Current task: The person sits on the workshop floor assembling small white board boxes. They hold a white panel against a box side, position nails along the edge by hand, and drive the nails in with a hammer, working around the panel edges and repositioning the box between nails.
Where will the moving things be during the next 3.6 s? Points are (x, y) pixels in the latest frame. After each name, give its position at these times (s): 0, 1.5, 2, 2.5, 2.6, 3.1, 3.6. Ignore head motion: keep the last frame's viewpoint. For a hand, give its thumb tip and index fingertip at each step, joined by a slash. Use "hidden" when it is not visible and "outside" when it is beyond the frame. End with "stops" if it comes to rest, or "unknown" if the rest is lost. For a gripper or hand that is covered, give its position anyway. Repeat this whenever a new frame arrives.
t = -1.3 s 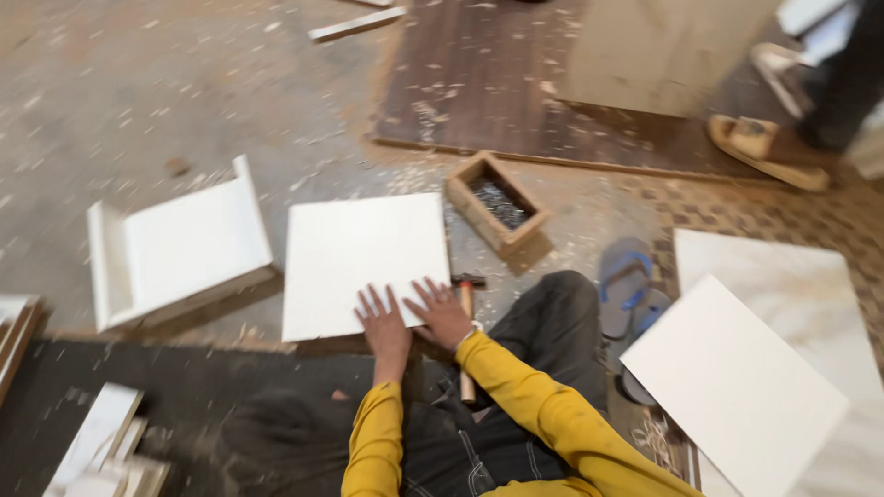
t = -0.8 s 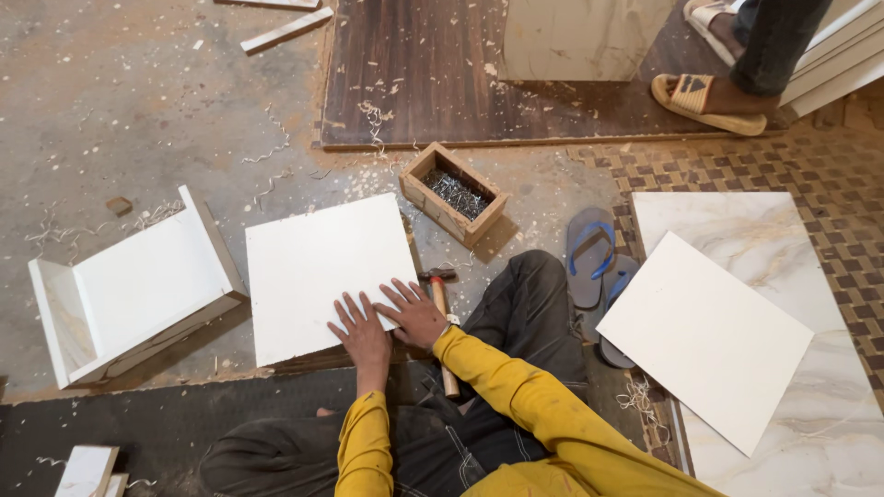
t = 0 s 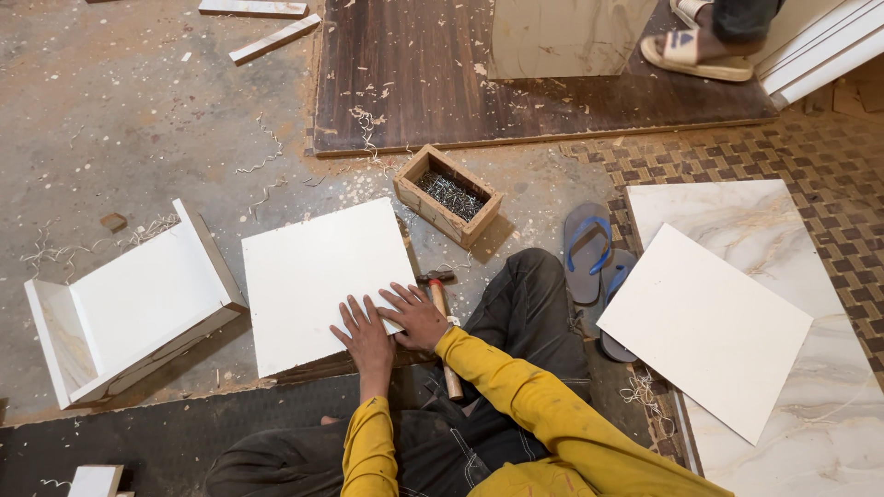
left hand: (388, 337)/(365, 297) (389, 334)/(375, 299) (390, 322)/(378, 299) (390, 314)/(377, 288) (391, 307)/(377, 283) (393, 306)/(376, 284) (398, 321)/(385, 303)
right hand: (394, 335)/(373, 304) (382, 340)/(372, 310) (386, 332)/(374, 305) (388, 323)/(375, 300) (393, 321)/(376, 297) (391, 299)/(379, 277) (393, 303)/(380, 279)

